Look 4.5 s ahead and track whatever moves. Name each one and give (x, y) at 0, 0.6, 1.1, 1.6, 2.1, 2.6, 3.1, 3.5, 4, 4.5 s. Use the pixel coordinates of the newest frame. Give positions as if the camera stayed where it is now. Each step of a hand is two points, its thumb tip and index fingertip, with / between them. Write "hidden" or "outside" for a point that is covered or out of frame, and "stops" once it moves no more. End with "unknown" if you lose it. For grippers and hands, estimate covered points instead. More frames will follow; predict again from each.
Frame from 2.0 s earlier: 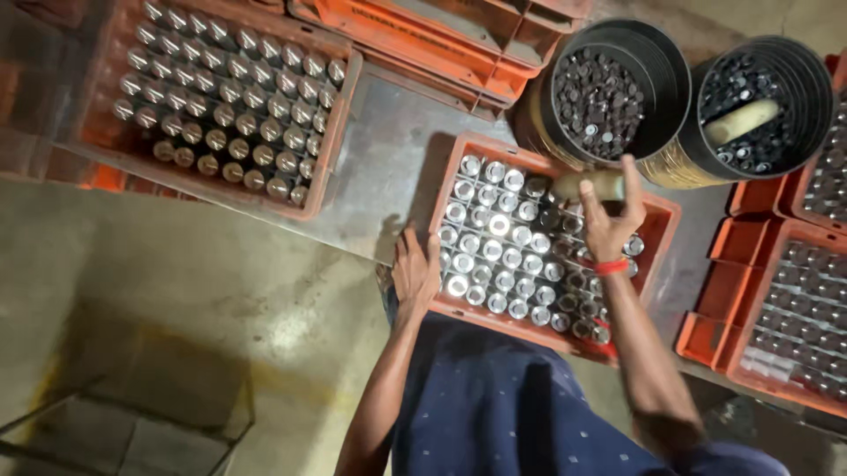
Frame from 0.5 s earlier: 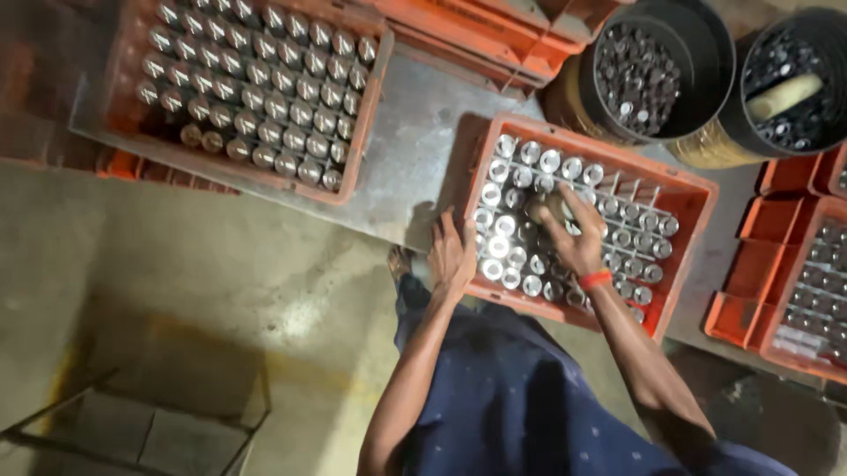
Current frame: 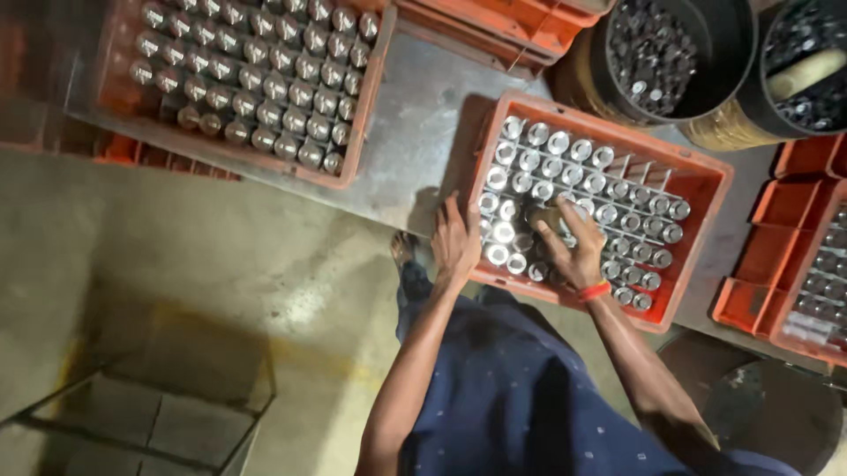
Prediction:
cream plastic cylinder: (551, 218) (547, 251) (543, 251) (507, 220) (513, 199) (567, 142) (561, 113) (558, 150) (559, 137) (691, 69)
orange crate of metal parts: (593, 214) (594, 210) (593, 209) (595, 208) (597, 208) (595, 214) (593, 219) (594, 227) (586, 236) (542, 232)
left hand: (475, 205)/(455, 189) (462, 198)/(448, 192) (450, 199)/(446, 195) (444, 202)/(448, 202) (445, 203)/(452, 201) (448, 206)/(456, 205) (449, 211)/(458, 211) (451, 217)/(459, 216) (459, 219)/(458, 214) (468, 186)/(448, 187)
right hand: (550, 225)/(570, 204) (530, 257)/(557, 243) (534, 262)/(555, 245) (505, 231)/(516, 211) (510, 202)/(522, 177) (548, 150)/(572, 127) (549, 116)/(579, 85) (541, 154)/(565, 126) (537, 146)/(568, 122) (646, 73)/(693, 47)

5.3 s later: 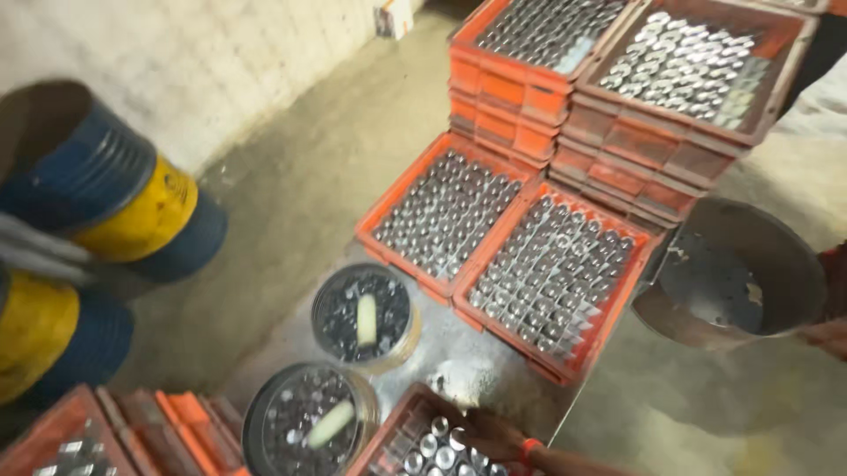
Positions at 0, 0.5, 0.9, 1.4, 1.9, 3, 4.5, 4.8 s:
orange crate of metal parts: (430, 452) (458, 460) (480, 423) (544, 286) (556, 268) hidden hidden (549, 271)
left hand: (341, 439)/(342, 451) (362, 468)/(360, 473) (401, 450)/(394, 451) (471, 345)/(469, 350) (482, 344)/(470, 335) outside outside outside
right hand: (453, 435)/(466, 428) (500, 453)/(506, 449) (502, 361)/(512, 356) (573, 210)/(578, 201) (587, 294)/(582, 260) outside (503, 409)/(502, 392) (496, 388)/(492, 372)

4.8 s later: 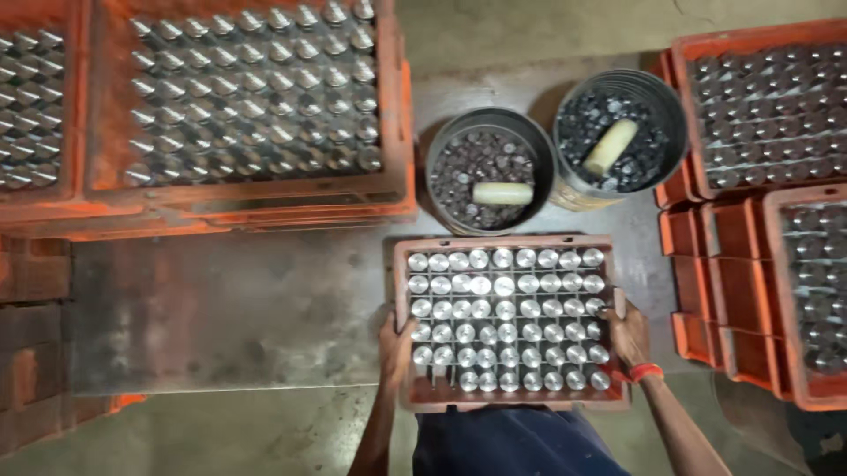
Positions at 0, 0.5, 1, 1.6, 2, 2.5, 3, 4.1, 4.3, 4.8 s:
handful of small black caps: hidden hidden (622, 150) (651, 138) (485, 317) (447, 355) (409, 368) (434, 351) (420, 348) (423, 345)
left hand: (414, 319)/(409, 310) (395, 310)/(382, 304) (393, 313)/(381, 305) (379, 329)/(373, 325) (470, 311)/(486, 296) (433, 333)/(440, 331) (391, 352)/(404, 344) (439, 333)/(448, 319) (409, 326)/(425, 322) (419, 327)/(429, 315)
right hand: (604, 309)/(608, 294) (631, 168)/(643, 152) (604, 135)/(614, 131) (650, 102)/(638, 124) (471, 301)/(470, 305) (445, 335)/(442, 324) (441, 381)/(445, 356) (446, 349)/(439, 336) (455, 314)/(453, 303) (446, 315)/(438, 302)

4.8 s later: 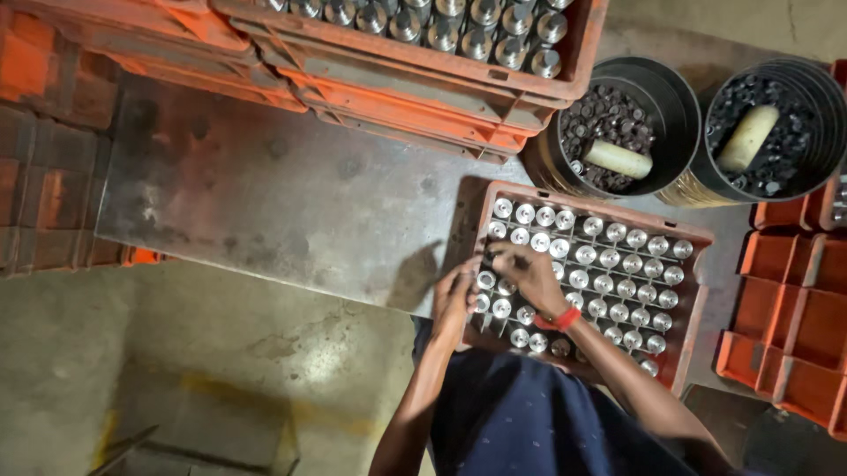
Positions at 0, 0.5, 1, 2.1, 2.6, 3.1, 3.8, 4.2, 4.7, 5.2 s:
handful of small black caps: (467, 291) (456, 287) (463, 282) (462, 318) (476, 310) (477, 307) (471, 308) (474, 306) (476, 304) (466, 309)
left hand: (469, 272)/(480, 263) (457, 264)/(462, 262) (452, 266)/(466, 263) (456, 295)/(468, 296) (474, 288)/(483, 289) (481, 291)/(492, 285) (469, 284)/(483, 278) (471, 286)/(480, 286) (482, 285)/(490, 280) (469, 283)/(473, 283)
right hand: (496, 268)/(491, 253) (512, 242)/(499, 227) (511, 230)/(511, 211) (503, 321)/(497, 309) (510, 298)/(511, 281) (503, 304)/(504, 275) (502, 268)/(503, 257) (510, 289)/(507, 274) (501, 301)/(500, 273) (523, 246)/(512, 232)

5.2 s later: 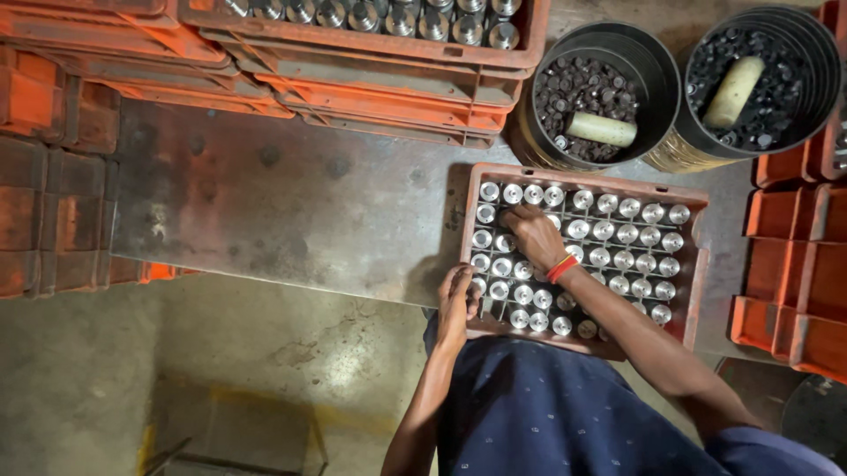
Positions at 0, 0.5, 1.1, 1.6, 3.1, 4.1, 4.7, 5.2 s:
handful of small black caps: hidden hidden hidden hidden (731, 127) (471, 303) (485, 311) (499, 316)
left hand: (468, 270)/(473, 270) (463, 273)/(469, 273) (467, 268)/(473, 270) (455, 271)/(459, 270) (496, 263)/(502, 257) (460, 279)/(472, 286) (484, 285)/(492, 288) (503, 292)/(516, 285)
right hand: (521, 229)/(509, 216) (516, 294)/(520, 289) (534, 267)/(536, 265) (513, 208)/(508, 195) (764, 95)/(726, 120) (513, 322)/(509, 313) (544, 316)/(544, 305) (532, 315)/(530, 296)

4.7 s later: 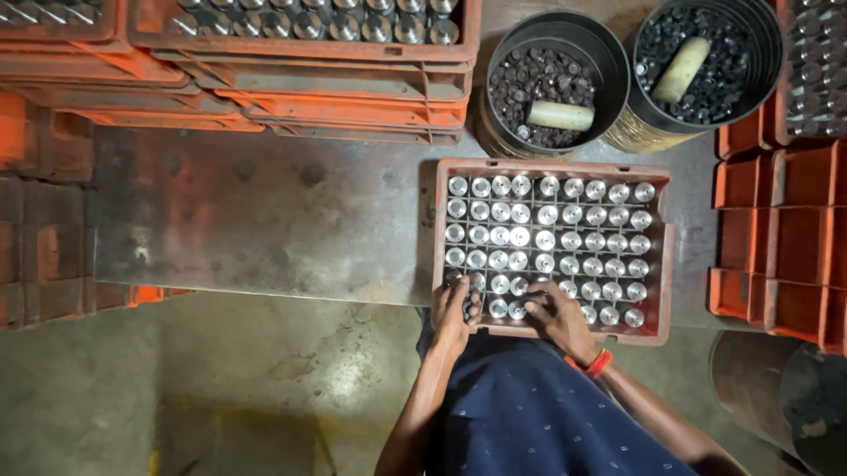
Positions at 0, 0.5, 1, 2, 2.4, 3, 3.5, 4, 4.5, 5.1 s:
handful of small black caps: (468, 305) (483, 309) (465, 307) (479, 298) (479, 298) (480, 277) (471, 285) (479, 273) (490, 267) (473, 274)
left hand: (466, 279)/(474, 282) (484, 285)/(498, 277) (462, 279)/(470, 283) (473, 272)/(496, 277) (473, 271)/(486, 276) (493, 265)/(492, 261) (471, 255)/(477, 259) (472, 256)/(483, 256) (495, 252)/(497, 235) (467, 249)/(477, 249)
right hand: (528, 305)/(528, 294) (515, 305)/(513, 286) (497, 285)/(493, 280) (518, 280)/(519, 269) (508, 272)/(507, 265) (501, 270)/(495, 259) (500, 229)/(495, 224) (503, 212)/(504, 206) (499, 250)/(495, 251) (513, 199)/(499, 184)

